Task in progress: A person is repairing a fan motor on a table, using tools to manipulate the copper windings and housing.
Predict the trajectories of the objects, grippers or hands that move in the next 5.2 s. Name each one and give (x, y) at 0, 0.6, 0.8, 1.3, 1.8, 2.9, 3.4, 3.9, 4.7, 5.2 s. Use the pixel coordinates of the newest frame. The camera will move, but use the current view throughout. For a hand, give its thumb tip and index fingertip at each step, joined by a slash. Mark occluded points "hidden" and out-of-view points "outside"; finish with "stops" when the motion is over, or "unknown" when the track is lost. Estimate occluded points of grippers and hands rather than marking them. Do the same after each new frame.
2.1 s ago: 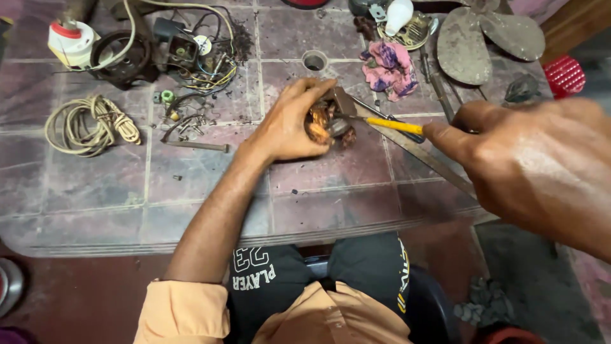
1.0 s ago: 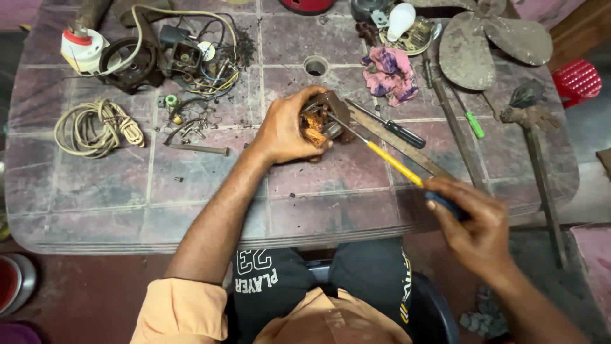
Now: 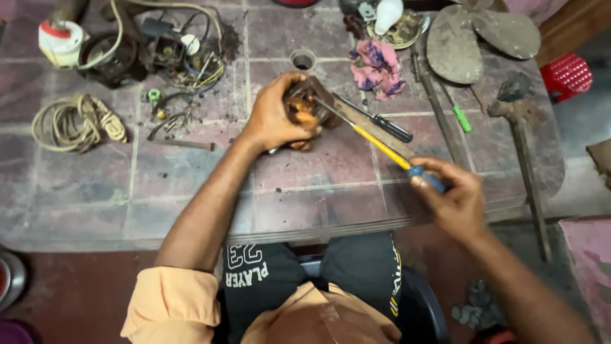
fan motor stator with copper windings: (309, 108) (303, 112) (301, 110) (302, 107) (296, 103) (304, 96) (304, 92) (306, 98) (311, 100) (316, 106)
long yellow screwdriver with blue handle: (388, 152) (393, 146) (385, 135) (394, 130) (376, 136) (337, 144) (321, 102) (323, 92) (315, 51) (347, 78)
left hand: (317, 130)/(302, 79) (297, 142)/(306, 78) (305, 152)/(302, 78) (301, 134)/(303, 76) (296, 132)/(300, 77) (309, 120)/(280, 77) (300, 112)/(278, 85) (308, 115)/(282, 87) (309, 109)/(284, 104) (307, 118)/(281, 102)
right hand: (412, 186)/(412, 168) (433, 179)/(428, 150) (420, 166)/(419, 140) (429, 147)/(427, 132) (408, 158)/(404, 140) (355, 203)/(359, 189) (373, 110)/(367, 130) (378, 72)/(380, 106) outside/(348, 6) (410, 6)/(414, 61)

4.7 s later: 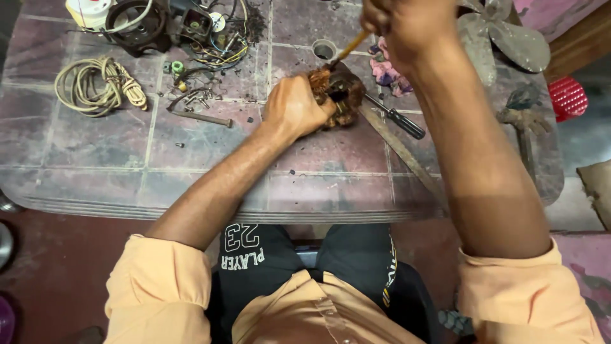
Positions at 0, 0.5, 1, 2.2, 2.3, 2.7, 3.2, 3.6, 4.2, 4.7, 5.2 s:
fan motor stator with copper windings: (336, 95) (340, 100) (338, 101) (330, 102) (333, 105) (331, 94) (322, 91) (325, 89) (322, 88) (317, 74) (323, 68)
long yellow screwdriver with blue handle: (355, 43) (391, 69) (375, 52) (412, 138) (416, 140) (383, 156) (354, 155) (326, 159) (364, 146) (337, 142) (325, 130)
left hand: (334, 102)/(308, 95) (330, 111)/(307, 93) (331, 109)/(311, 87) (325, 125)/(313, 72) (325, 125)/(315, 76) (327, 113)/(299, 74) (318, 98)/(290, 77) (316, 99)/(286, 76) (319, 102)/(298, 61) (317, 89)/(282, 64) (327, 91)/(285, 61)
right hand: outside/(395, 2) (468, 4)/(460, 60) (424, 1)/(422, 41) (455, 179)/(449, 150) (449, 177)/(443, 144) (404, 199)/(398, 168) (364, 197)/(368, 171) (314, 202)/(332, 172) (377, 187)/(383, 162) (341, 184)/(344, 165) (324, 170)/(324, 157)

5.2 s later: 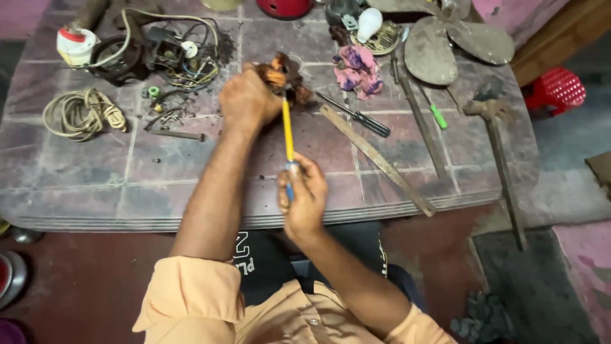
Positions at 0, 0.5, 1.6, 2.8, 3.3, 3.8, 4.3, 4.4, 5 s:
fan motor stator with copper windings: (283, 78) (282, 97) (287, 107) (281, 113) (291, 114) (284, 121) stops
long yellow screwdriver with blue handle: (288, 134) (313, 146) (392, 138) (380, 119) stops
left hand: (288, 98)/(248, 77) (283, 113)/(258, 88) (281, 125)/(267, 85) (286, 140)/(270, 90) (283, 126)/(277, 103) (264, 121)/(268, 108) (258, 120)/(275, 91) (264, 117)/(274, 92) (272, 113)/(278, 106)
right hand: (290, 170)/(289, 158) (332, 178)/(332, 160) (410, 167)/(411, 153) (286, 136)/(287, 91) (285, 139)/(285, 97) (286, 144)/(282, 99) stops

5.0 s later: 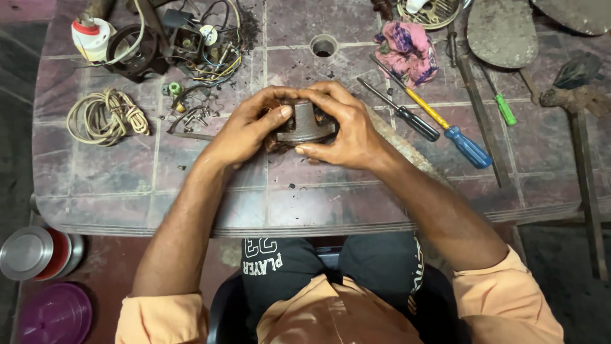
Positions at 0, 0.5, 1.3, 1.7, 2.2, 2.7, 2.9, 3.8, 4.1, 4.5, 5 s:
fan motor stator with copper windings: (304, 122) (302, 126) (300, 125) (304, 136) (286, 144) (288, 149) (289, 148) (288, 147) (289, 151) (295, 136) (304, 122)
long yellow screwdriver with blue handle: (430, 111) (430, 111) (430, 111) (435, 109) (472, 149) (422, 200) (411, 198) (418, 185) (410, 178) (398, 185) (377, 188)
left hand: (289, 111)/(297, 97) (291, 117)/(295, 103) (299, 169)/(308, 83) (301, 163)/(316, 106) (284, 170)/(281, 116) (287, 171)/(283, 119) (288, 172)/(284, 120) (292, 181)/(287, 122) (294, 186)/(290, 126) (297, 164)/(285, 106) (309, 148)/(278, 113)
right hand: (301, 150)/(300, 92) (301, 154)/(300, 94) (329, 155)/(325, 95) (453, 142)/(455, 120) (521, 179)/(512, 155) (495, 231)/(470, 207) (486, 228)/(457, 205) (490, 207)/(470, 187) (489, 198)/(466, 177) (462, 232)/(436, 199) (410, 249)/(400, 218)

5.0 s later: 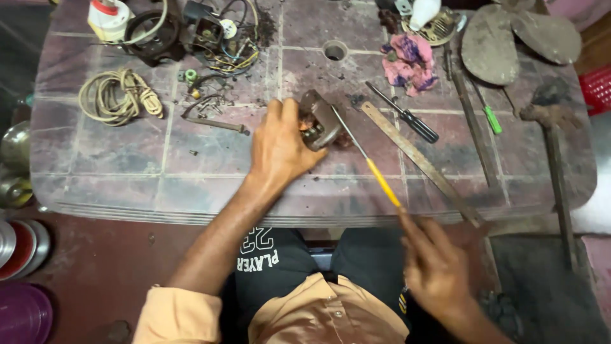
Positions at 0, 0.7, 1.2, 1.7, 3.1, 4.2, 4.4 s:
fan motor stator with copper windings: (320, 121) (312, 151) (312, 153) (320, 152) (312, 143) (316, 136) (315, 134)
long yellow screwdriver with blue handle: (385, 184) (419, 209) (417, 210) (411, 210) (417, 213) (395, 196) (396, 193)
left hand: (322, 146)/(296, 111) (294, 164)/(309, 131) (300, 170)/(310, 132) (320, 198)/(324, 123) (325, 175)/(303, 118) (335, 164)/(305, 116) (334, 161)/(302, 117)
right hand: (414, 241)/(407, 211) (475, 247)/(466, 220) (474, 239)/(461, 214) (467, 244)/(444, 213) (451, 249)/(445, 223) (424, 240)/(415, 214) (433, 234)/(425, 206)

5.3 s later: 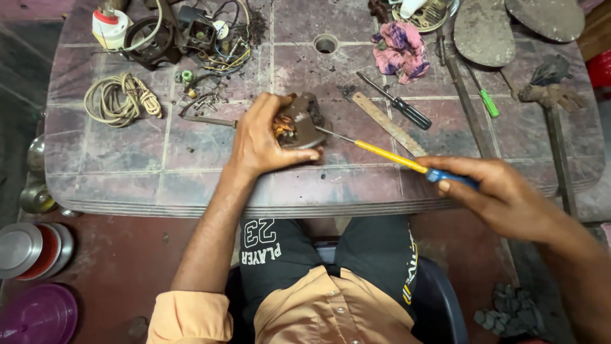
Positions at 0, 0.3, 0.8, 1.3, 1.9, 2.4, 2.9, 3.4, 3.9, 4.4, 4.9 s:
fan motor stator with copper windings: (298, 122) (301, 124) (295, 113) (300, 119) (295, 117) (302, 105) (297, 113) (292, 106) (292, 93) (298, 108) (304, 114)
long yellow screwdriver with blue handle: (392, 158) (392, 163) (384, 172) (394, 156) (373, 174) (340, 180) (384, 172) (355, 168) (319, 165) (377, 174) (404, 152)
left hand: (319, 155)/(288, 102) (317, 153)/(288, 103) (316, 133)/(281, 102) (317, 144)/(287, 100) (316, 135)/(282, 106) (328, 116)/(283, 100) (323, 131)/(281, 100) (316, 113)/(274, 93) (311, 94)/(270, 78) (320, 127)/(288, 86) (317, 142)/(297, 92)
right hand: (438, 192)/(420, 165) (441, 197)/(426, 167) (421, 213)/(413, 184) (436, 191)/(422, 165) (406, 221)/(393, 187) (342, 232)/(347, 198) (416, 216)/(407, 180) (371, 215)/(370, 183) (317, 212)/(324, 182) (405, 217)/(397, 187) (449, 181)/(425, 159)

